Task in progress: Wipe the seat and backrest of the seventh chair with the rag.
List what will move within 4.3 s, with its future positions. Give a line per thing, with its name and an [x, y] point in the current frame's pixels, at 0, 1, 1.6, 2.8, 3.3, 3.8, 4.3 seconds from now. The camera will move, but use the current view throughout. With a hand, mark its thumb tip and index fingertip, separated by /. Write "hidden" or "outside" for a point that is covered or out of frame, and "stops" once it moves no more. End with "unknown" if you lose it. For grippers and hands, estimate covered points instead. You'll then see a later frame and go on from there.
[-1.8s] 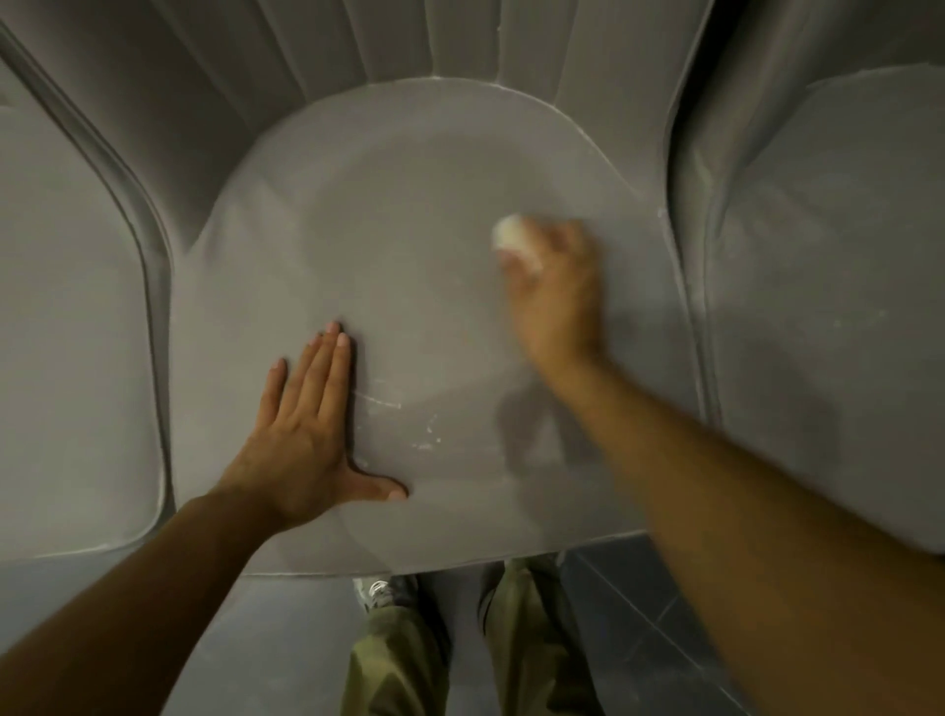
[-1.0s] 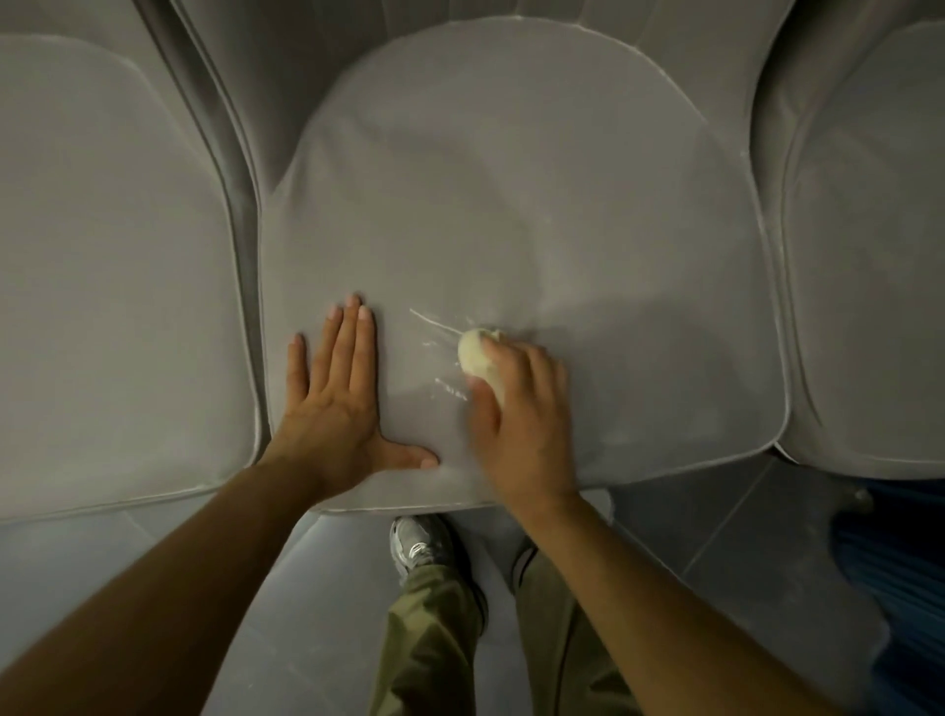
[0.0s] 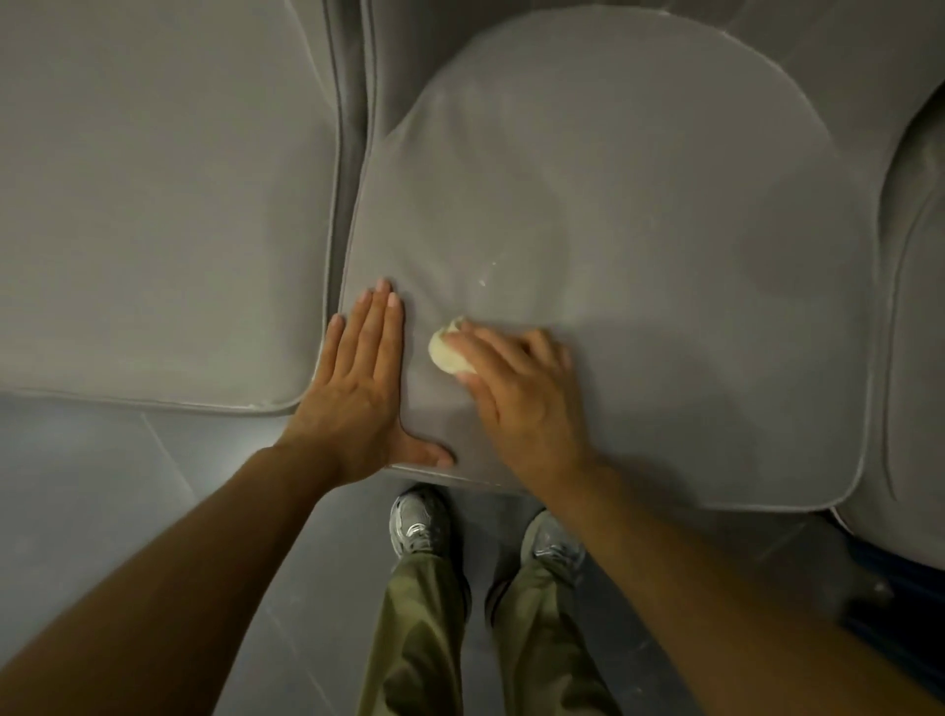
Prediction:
small off-white rag: [449, 348] [575, 243] [530, 191] [421, 411] [391, 470] [372, 462] [417, 472]
left hand: [468, 448]/[397, 292] [458, 437]/[376, 274] [476, 411]/[394, 257] [446, 456]/[377, 313] [402, 502]/[349, 347] [371, 517]/[325, 360] [362, 513]/[291, 365]
right hand: [460, 362]/[450, 332] [605, 225]/[608, 205] [524, 209]/[546, 181] [436, 425]/[434, 388] [412, 484]/[402, 444] [391, 474]/[382, 431] [422, 481]/[424, 453]

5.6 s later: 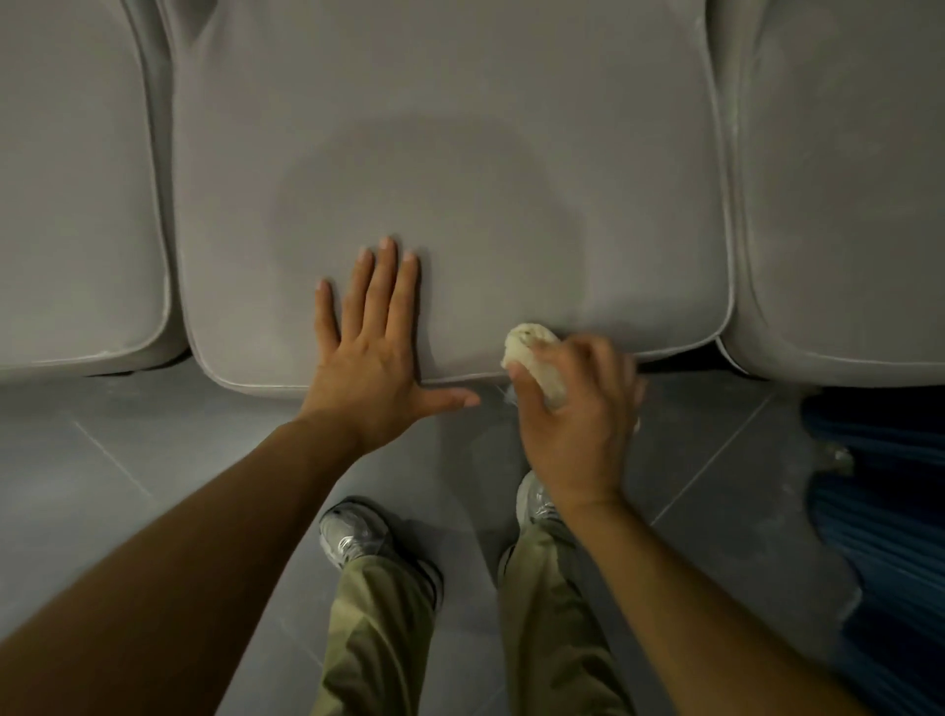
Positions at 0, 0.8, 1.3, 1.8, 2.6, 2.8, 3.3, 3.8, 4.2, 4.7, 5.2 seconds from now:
small off-white rag: [532, 356] [565, 251] [335, 187] [344, 96] [218, 15] outside outside outside outside outside hidden
left hand: [485, 393]/[400, 250] [532, 303]/[450, 189] [327, 256]/[233, 144] [297, 207]/[228, 112] [244, 140]/[151, 18] [250, 115]/outside [260, 98]/outside outside outside outside outside
right hand: [513, 363]/[532, 354] [564, 258]/[573, 238] [341, 195]/[345, 167] [346, 110]/[361, 81] [216, 16]/outside outside outside outside outside outside unknown

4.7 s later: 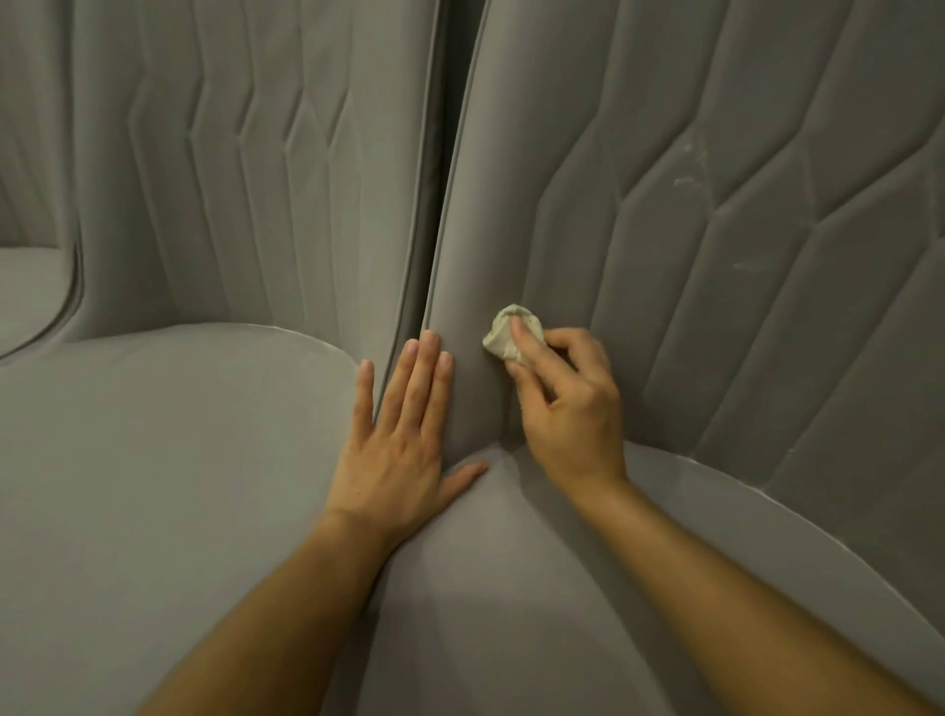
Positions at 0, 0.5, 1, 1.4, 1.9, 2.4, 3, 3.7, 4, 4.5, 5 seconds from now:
small off-white rag: [512, 335] outside [593, 68] [585, 84] [581, 147] [620, 46] outside outside outside outside outside
left hand: [485, 447]/[439, 342] [512, 440]/[439, 348] [508, 412]/[453, 323] [509, 400]/[461, 303] [547, 304]/[497, 171] [593, 184]/[535, 34] [585, 193]/[541, 51] [589, 189]/[562, 52] [590, 185]/[562, 52] [591, 189]/[575, 63] [593, 186]/[577, 57]
right hand: [521, 358]/[518, 315] [600, 37]/outside [604, 108]/[605, 37] [591, 123]/[595, 65] [592, 168]/[587, 120] [629, 49]/[621, 24] outside outside outside outside outside

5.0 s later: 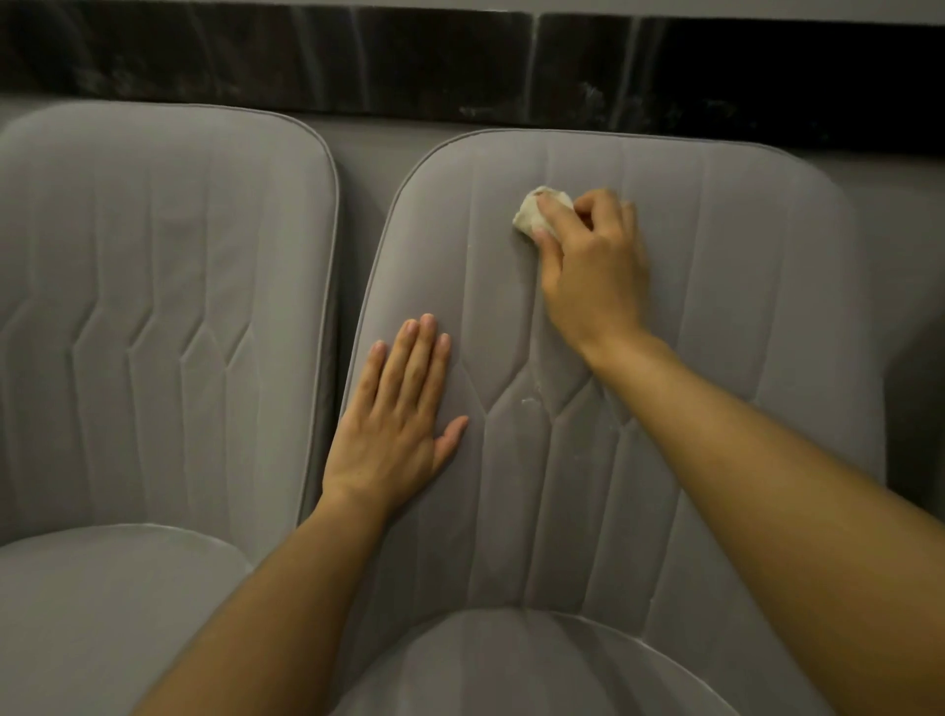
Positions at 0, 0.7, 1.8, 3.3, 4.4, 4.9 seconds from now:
small off-white rag: [542, 213] [523, 367] [489, 426] [536, 431] [519, 480] [528, 476]
left hand: [463, 406]/[439, 325] [460, 412]/[436, 332] [437, 510]/[418, 428] [458, 532]/[441, 445] [458, 538]/[442, 449] [445, 538]/[443, 439]
right hand: [544, 224]/[545, 202] [529, 385]/[519, 357] [490, 448]/[482, 416] [536, 446]/[547, 411] [517, 482]/[531, 458] [522, 484]/[525, 453]

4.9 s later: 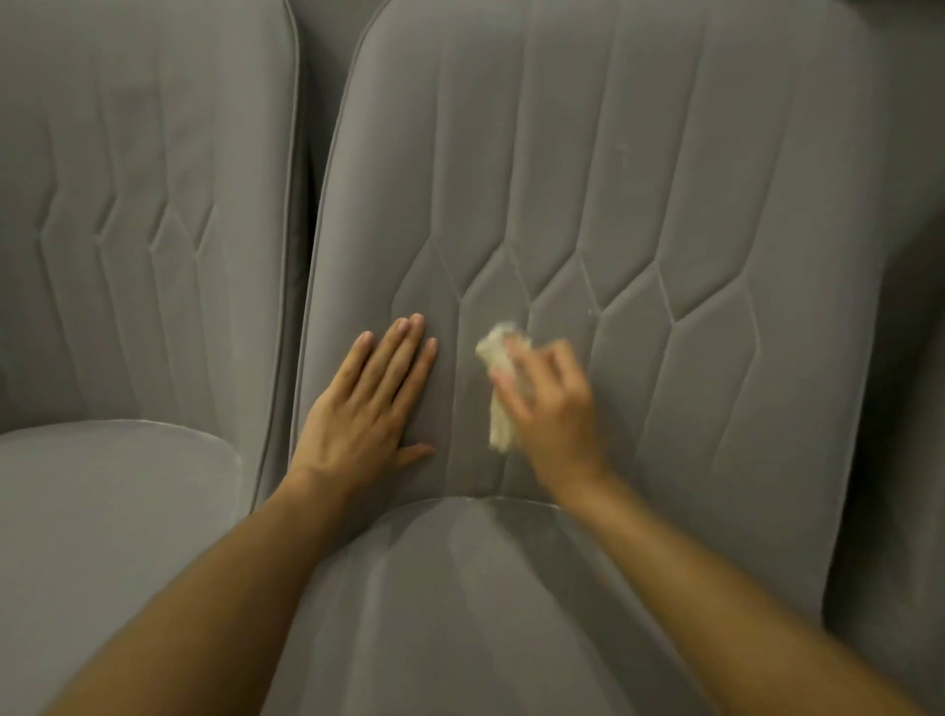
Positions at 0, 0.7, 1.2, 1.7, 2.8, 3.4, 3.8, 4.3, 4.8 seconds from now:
small off-white rag: [502, 357] [602, 130] [627, 61] outside [614, 174] [562, 265] [513, 389] [555, 353] [555, 426]
left hand: [424, 428]/[418, 324] [496, 339]/[492, 182] [538, 287]/[513, 107] [543, 285]/[508, 116] [436, 432]/[481, 279] [460, 434]/[476, 284] [472, 427]/[466, 293] [445, 444]/[479, 300] [495, 454]/[513, 302]
right hand: [494, 363]/[501, 336] [602, 159]/[610, 121] [630, 88]/[636, 59] outside [613, 187]/[623, 150] [561, 275]/[575, 245] [512, 395]/[515, 366] [550, 365]/[556, 334] [552, 431]/[559, 406]

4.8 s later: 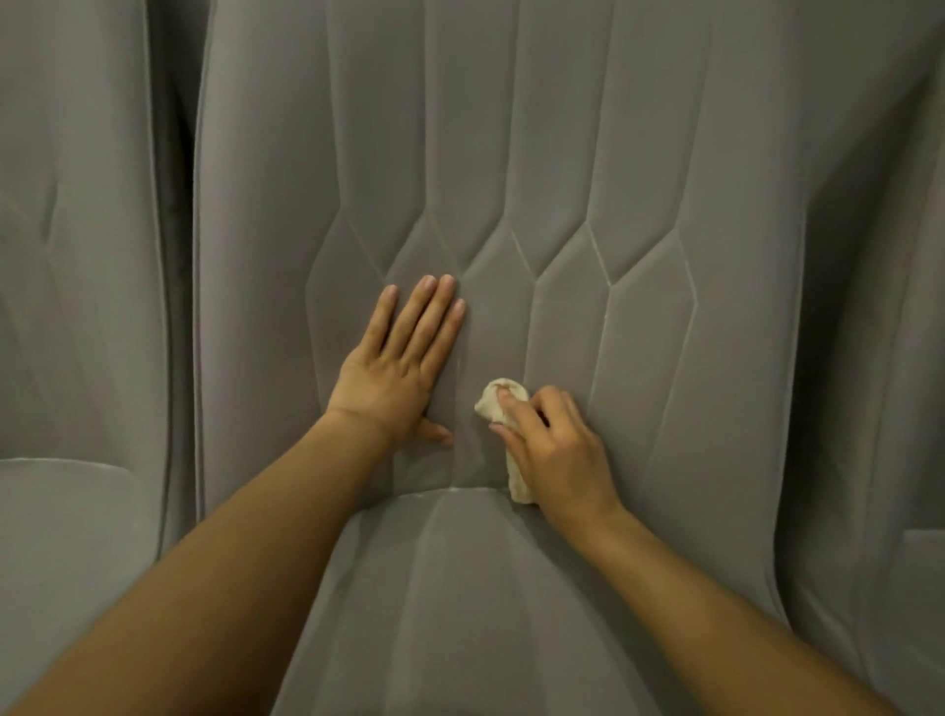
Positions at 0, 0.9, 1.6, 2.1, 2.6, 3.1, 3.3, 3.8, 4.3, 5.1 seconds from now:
small off-white rag: [502, 409] [577, 358] [543, 426] [558, 277] [614, 76] outside [614, 98] [655, 143] [670, 172] [666, 286]
left hand: [443, 445]/[444, 280] [478, 451]/[488, 302] [492, 444]/[495, 298] [546, 331]/[518, 156] [603, 246]/[553, 30] [599, 253]/[563, 33] [597, 260]/[564, 51] [576, 288]/[564, 89] [541, 334]/[548, 161] [501, 426]/[511, 280]
right hand: [499, 415]/[505, 387] [577, 368]/[592, 346] [542, 429]/[553, 410] [575, 293]/[557, 257] [625, 102]/[618, 68] outside [616, 119]/[606, 95] [661, 156]/[657, 132] [675, 185]/[673, 156] [670, 305]/[675, 267]

